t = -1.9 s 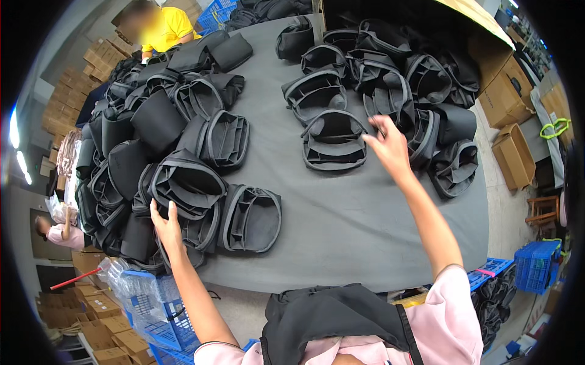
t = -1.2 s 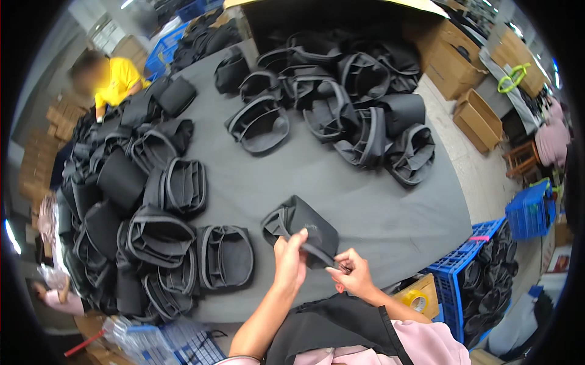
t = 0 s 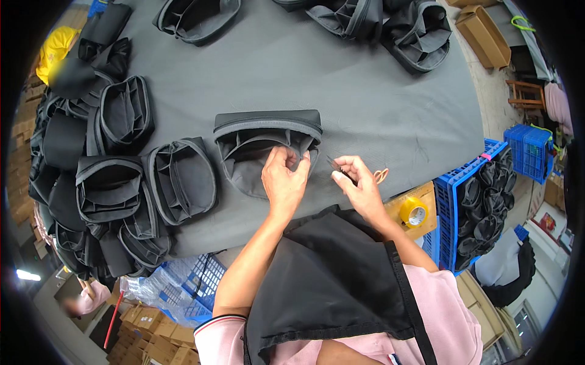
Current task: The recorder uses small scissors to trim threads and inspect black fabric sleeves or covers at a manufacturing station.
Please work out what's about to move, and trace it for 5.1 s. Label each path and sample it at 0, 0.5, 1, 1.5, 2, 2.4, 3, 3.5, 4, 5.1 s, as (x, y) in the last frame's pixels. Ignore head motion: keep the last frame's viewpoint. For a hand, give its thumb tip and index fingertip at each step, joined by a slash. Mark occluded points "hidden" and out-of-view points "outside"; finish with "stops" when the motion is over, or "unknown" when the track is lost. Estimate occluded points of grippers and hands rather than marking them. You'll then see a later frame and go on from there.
small black thread scissors: (342, 170) (337, 165) (339, 165) (330, 176) (336, 172) (321, 162) (333, 153) (335, 173) (353, 148) (317, 190)
black fabric pouch with dividers: (268, 151) (271, 153) (270, 153) (272, 146) (274, 145) (273, 147) (272, 153) (270, 148) (279, 147) (273, 195)
left hand: (307, 155)/(294, 162) (309, 158)/(296, 162) (308, 157)/(296, 161) (311, 151)/(297, 155) (309, 163)/(301, 158) (292, 179)/(283, 163) (306, 182)/(310, 180) (314, 176)/(315, 171) (316, 177)/(314, 173) (301, 210)/(302, 217)
right hand: (334, 176)/(338, 163) (333, 170)/(337, 158) (336, 168)/(338, 159) (325, 181)/(328, 170) (326, 179)/(328, 162) (314, 165)/(311, 158) (318, 165)/(318, 150) (332, 178)/(334, 163) (342, 151)/(335, 143) (326, 196)/(319, 183)

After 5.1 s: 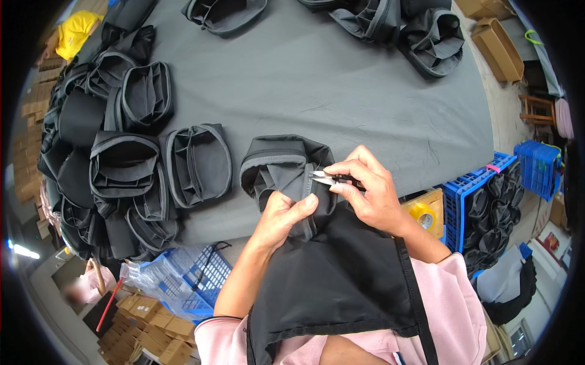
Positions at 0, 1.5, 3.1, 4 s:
small black thread scissors: (331, 179) (345, 170) (333, 141) (364, 163)
black fabric pouch with dividers: (287, 182) (290, 176) (291, 171) (295, 170)
left hand: (314, 197)/(313, 206) (318, 147)/(308, 149) (323, 175)/(314, 167) (335, 166)/(321, 158)
right hand: (339, 186)/(333, 172) (345, 175)/(346, 157) (323, 159)/(334, 147) (354, 166)/(358, 154)

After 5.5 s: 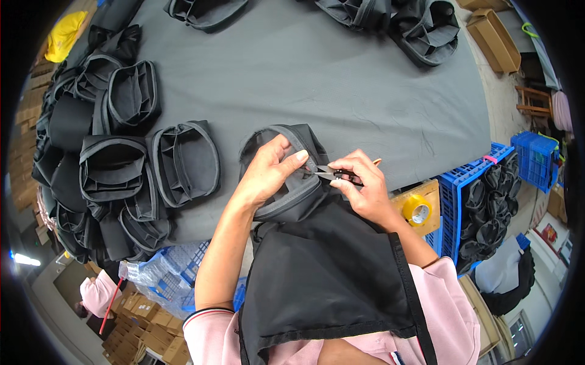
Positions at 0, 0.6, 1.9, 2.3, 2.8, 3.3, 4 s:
small black thread scissors: (335, 174) (336, 173) (292, 0) (307, 37) (331, 109) (355, 143) (353, 138)
black fabric pouch with dividers: (284, 173) (292, 173) (67, 165) stops
black fabric pouch with dividers: (207, 12) (207, 12) (207, 12) outside (266, 44) (287, 127) (275, 114)
left hand: (306, 153)/(307, 149) (304, 152)/(306, 145) (127, 113)/(93, 107) (189, 22)/(208, 19) (269, 67)/(260, 50) (297, 174)/(307, 149) (297, 154)/(289, 127)
right hand: (335, 182)/(335, 166) (336, 178)/(337, 165) (275, 6)/(275, 8) outside (324, 92)/(324, 85) (340, 141)/(343, 146) (331, 141)/(327, 139)

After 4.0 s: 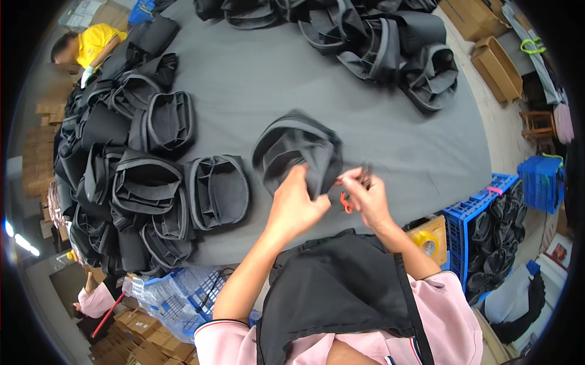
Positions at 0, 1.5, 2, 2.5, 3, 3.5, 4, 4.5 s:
small black thread scissors: (364, 177) (360, 191) (359, 190) (358, 201) (344, 204) (344, 200) (346, 201) (357, 204)
black fabric pouch with dividers: (297, 155) (299, 182) (300, 181) (303, 178) (302, 175) (298, 179) (299, 194) (297, 201)
left hand: (318, 190)/(310, 167) (334, 188)/(317, 196) (335, 187)/(318, 195) (337, 181)/(317, 188) (339, 177)/(319, 184) (318, 212)/(316, 189) (334, 226)/(329, 218) (340, 217)/(330, 204)
right hand: (345, 180)/(342, 179) (357, 198)/(357, 185) (360, 195)/(359, 185) (356, 203)/(356, 193) (347, 210)/(349, 200) (335, 199)/(330, 190) (341, 207)/(339, 203) (352, 208)/(356, 193)

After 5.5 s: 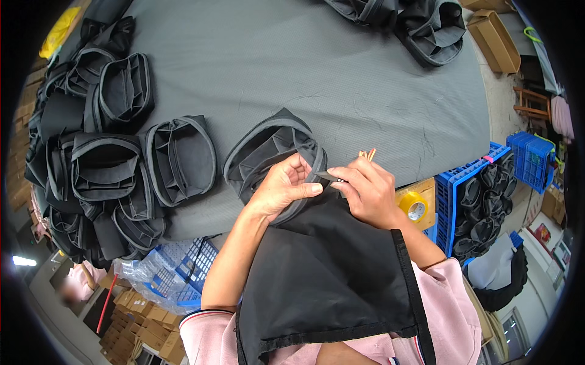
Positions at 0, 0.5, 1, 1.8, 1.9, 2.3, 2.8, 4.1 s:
small black thread scissors: (332, 177) (323, 176) (322, 181) (322, 182) (321, 181) (339, 175) (342, 148) (331, 140)
black fabric pouch with dividers: (275, 163) (274, 175) (271, 179) (272, 178) (270, 178) (266, 172) (283, 142) (273, 153)
left hand: (324, 189)/(312, 172) (312, 200)/(299, 200) (294, 196)/(293, 212) (295, 195)/(292, 209) (292, 189)/(284, 207) (292, 174)/(296, 183) (230, 112)/(259, 104) (305, 117)/(310, 123)
right hand: (338, 185)/(337, 172) (325, 185)/(323, 171) (323, 192)/(319, 177) (322, 189)/(320, 177) (323, 187)/(321, 175) (333, 182)/(334, 168) (322, 153)/(336, 131) (321, 137)/(323, 115)

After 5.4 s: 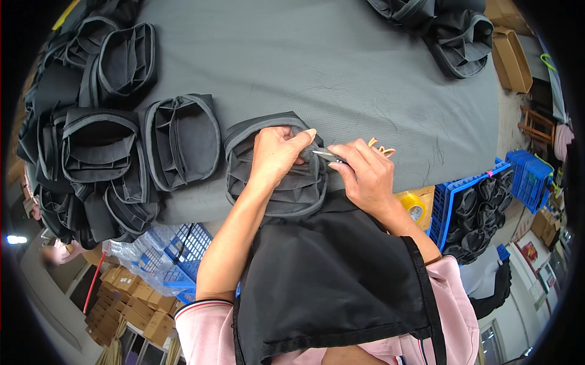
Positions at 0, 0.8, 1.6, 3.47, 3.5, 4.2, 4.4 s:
small black thread scissors: (330, 156) (348, 150) (353, 149) (326, 118) (325, 119) (334, 118) (356, 121)
black fabric pouch with dividers: (276, 165) (277, 164) (278, 154) (279, 159) (278, 159) (277, 149) (286, 162)
left hand: (313, 130)/(309, 139) (317, 139)/(299, 151) (315, 152)/(303, 153) (296, 122)/(302, 126) (296, 123)/(301, 127) (321, 153)/(299, 139) (341, 160)/(307, 156)
right hand: (336, 163)/(337, 148) (341, 158)/(344, 146) (338, 155)/(339, 144) (308, 134)/(322, 128) (308, 134)/(323, 128) (319, 123)/(328, 120) (338, 122)/(343, 122)

